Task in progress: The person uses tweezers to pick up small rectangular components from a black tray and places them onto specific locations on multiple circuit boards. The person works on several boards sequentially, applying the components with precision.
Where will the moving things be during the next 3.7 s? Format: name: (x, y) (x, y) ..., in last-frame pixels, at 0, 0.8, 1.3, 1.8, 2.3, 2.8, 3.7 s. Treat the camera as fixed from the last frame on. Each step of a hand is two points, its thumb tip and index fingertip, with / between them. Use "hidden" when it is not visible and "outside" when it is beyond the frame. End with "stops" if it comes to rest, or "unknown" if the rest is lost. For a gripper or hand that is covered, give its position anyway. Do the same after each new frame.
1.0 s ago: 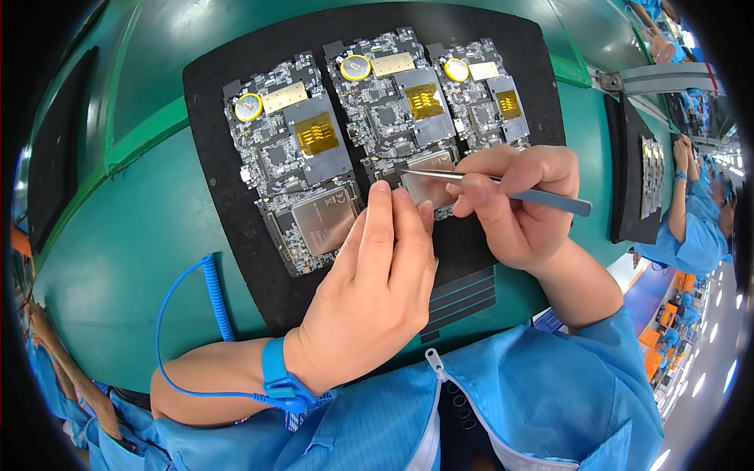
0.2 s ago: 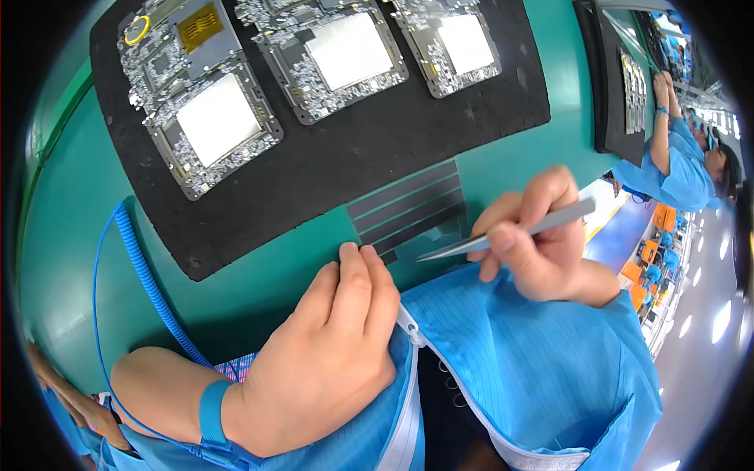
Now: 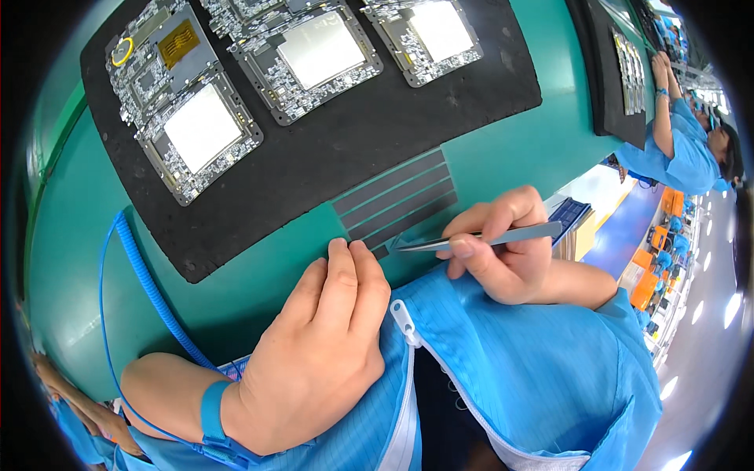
metal tweezers: (481, 240) (496, 230) (270, 19) (262, 44) (259, 46) (249, 55) (254, 70)
small black rectangular pad: (381, 252) (400, 259) (195, 112) (195, 125) stops
left hand: (346, 307)/(347, 270) (353, 305)/(367, 257) (309, 209)/(219, 147) (317, 213)/(228, 150) (300, 233)/(224, 160) (247, 222)/(218, 163) (254, 232)/(219, 171)
right hand: (460, 246)/(488, 227) (493, 225)/(524, 202) (237, 16)/outside (236, 46)/(275, 19) (229, 51)/(268, 23) (221, 64)/(259, 30) (226, 85)/(261, 43)

